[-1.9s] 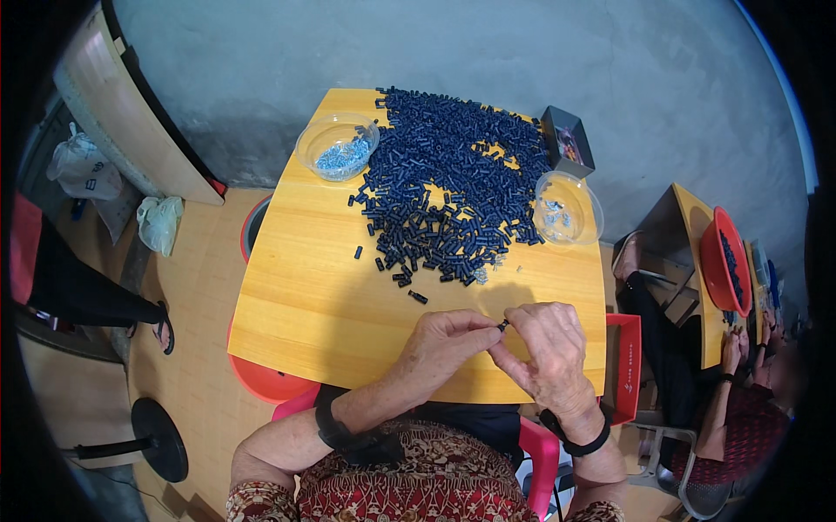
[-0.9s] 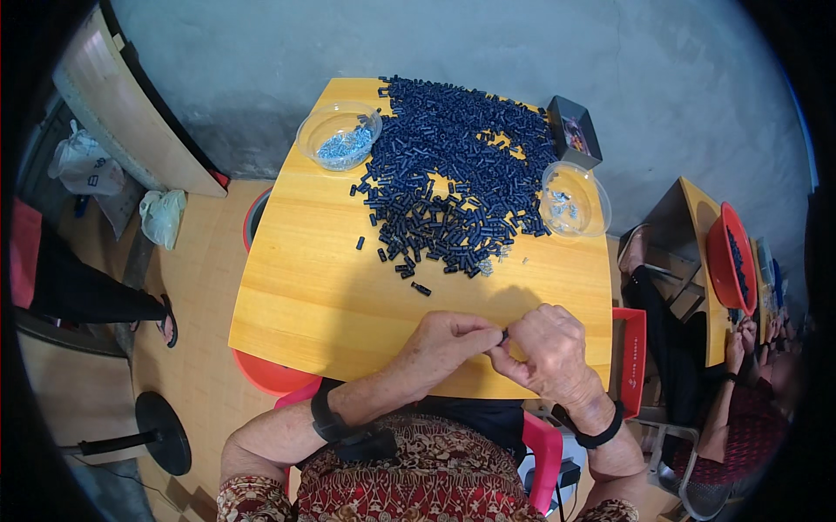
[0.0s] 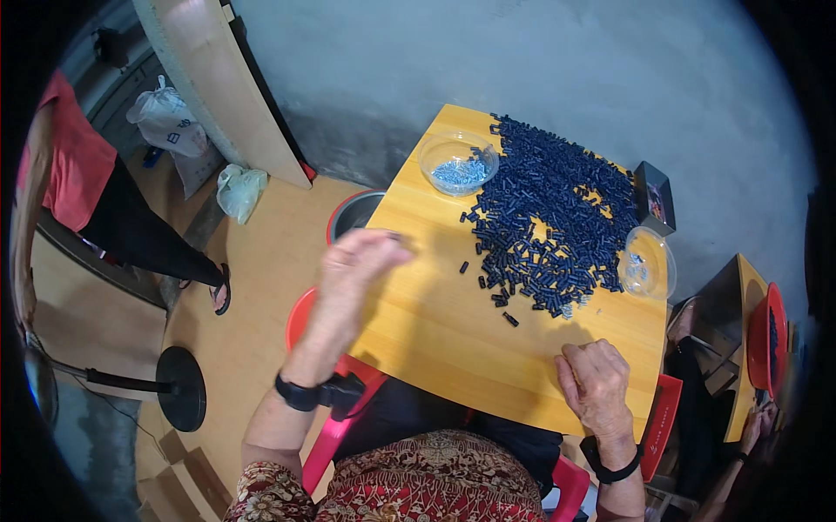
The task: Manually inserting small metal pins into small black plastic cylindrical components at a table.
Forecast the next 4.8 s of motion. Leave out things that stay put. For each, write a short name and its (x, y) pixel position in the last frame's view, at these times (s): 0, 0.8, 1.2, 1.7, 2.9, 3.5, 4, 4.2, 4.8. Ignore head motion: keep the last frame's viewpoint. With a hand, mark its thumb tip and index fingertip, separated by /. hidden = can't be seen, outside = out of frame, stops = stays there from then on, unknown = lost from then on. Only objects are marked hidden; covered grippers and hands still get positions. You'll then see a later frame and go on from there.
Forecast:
small black plastic cylinder: (464, 266) (464, 266) (461, 269) (532, 333) (563, 348) (564, 348) (584, 354) (570, 356) (527, 345)
left hand: (393, 248)/(398, 239) (431, 269)/(430, 259) (463, 274)/(456, 267) (526, 336)/(528, 331) (554, 349)/(559, 349) (557, 357)/(562, 348) (572, 360)/(578, 350) (560, 362)/(568, 351) (521, 352)/(522, 347)
right hand: (560, 363)/(568, 355) (555, 369)/(560, 366) (561, 384)/(566, 381) (545, 363)/(560, 335) (557, 358)/(572, 342) (561, 361)/(573, 350) (581, 364)/(595, 353) (568, 363)/(578, 353) (616, 312)/(617, 302)

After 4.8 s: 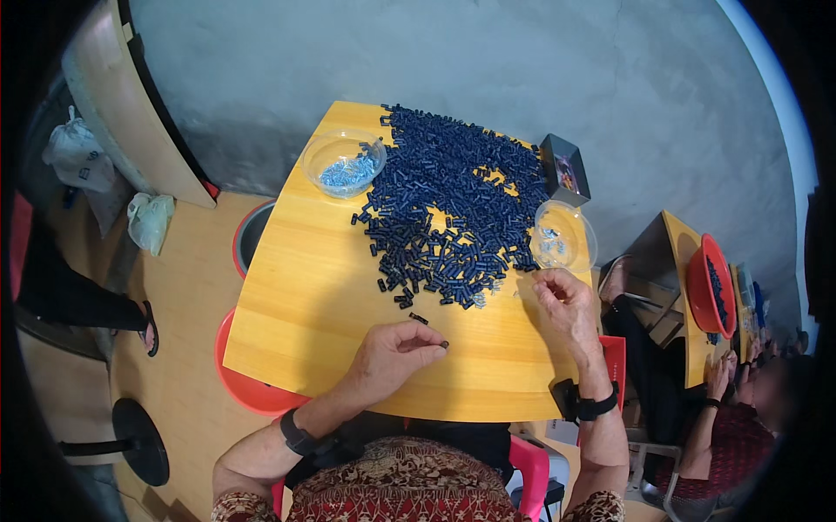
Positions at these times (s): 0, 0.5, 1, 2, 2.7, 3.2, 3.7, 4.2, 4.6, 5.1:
small black plastic cylinder: (444, 345) (453, 344) (478, 343) (491, 359) (485, 359) (485, 354) (475, 351) (466, 337) (384, 307) (372, 307)
small metal pin: hidden hidden (510, 329) (498, 358) (489, 359) hidden hidden hidden hidden hidden
left hand: (439, 352)/(441, 345) (448, 353)/(450, 345) (472, 352)/(475, 341) (483, 368)/(486, 356) (479, 365)/(479, 354) (478, 360)/(482, 351) (471, 356)/(476, 347) (460, 340)/(467, 335) (383, 318)/(389, 309) (370, 316)/(374, 308)
right hand: (538, 292)/(538, 282) (519, 301)/(518, 297) (516, 326)/(512, 319) (505, 364)/(505, 351) (491, 367)/(490, 351) (491, 368)/(493, 352) (480, 362)/(483, 351) (469, 350)/(472, 338) (478, 265)/(476, 255) (403, 244)/(403, 248)

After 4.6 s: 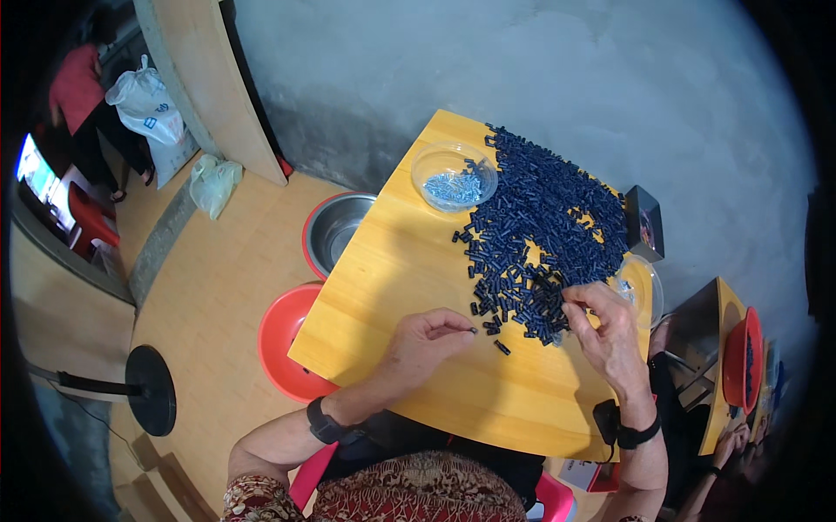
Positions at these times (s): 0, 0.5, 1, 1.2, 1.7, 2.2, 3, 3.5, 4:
small black plastic cylinder: (473, 330) (460, 328) (459, 325) (459, 313) (474, 285) (549, 349) (548, 359) (541, 354) (546, 352)
small black plastic cylinder: hidden hidden (454, 274) (454, 274) hidden hidden hidden (543, 370) (544, 367)
left hand: (470, 340)/(475, 332) (456, 336)/(459, 328) (457, 334)/(461, 327) (457, 322)/(461, 316) (469, 290)/(472, 281) (543, 355)/(546, 346) (543, 365)/(544, 356) stops
right hand: (572, 308)/(572, 298) (497, 271)/(497, 274) (495, 274)/(494, 270) (502, 297)/(504, 293) (548, 355)/(556, 346) (557, 373)/(567, 359) (555, 385)/(558, 377) (545, 382)/(555, 360) (547, 380)/(551, 372)

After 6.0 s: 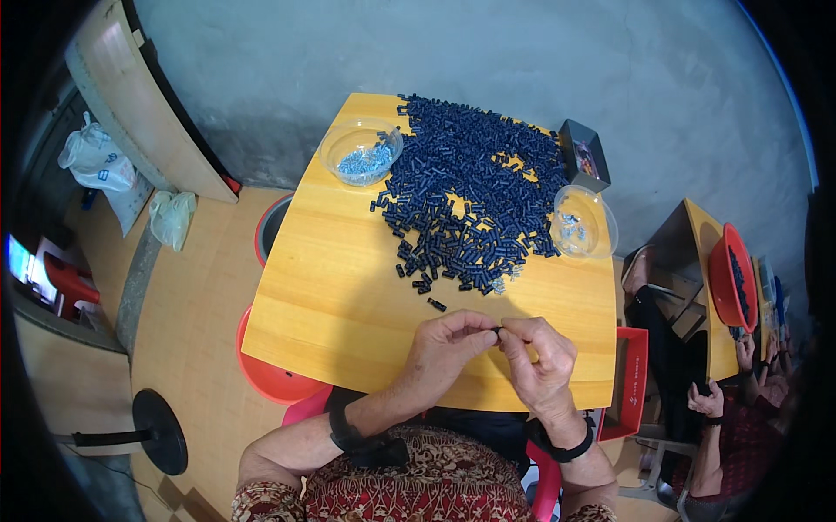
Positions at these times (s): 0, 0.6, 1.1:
small black plastic cylinder: (495, 330) (500, 323) (524, 336)
small black plastic cylinder: (499, 329) (504, 318) (530, 327)
left hand: (492, 340)/(496, 328) (492, 328)/(496, 322) (516, 331)/(523, 331)
right hand: (506, 335)/(509, 330) (504, 339)/(518, 306) (527, 338)/(541, 319)

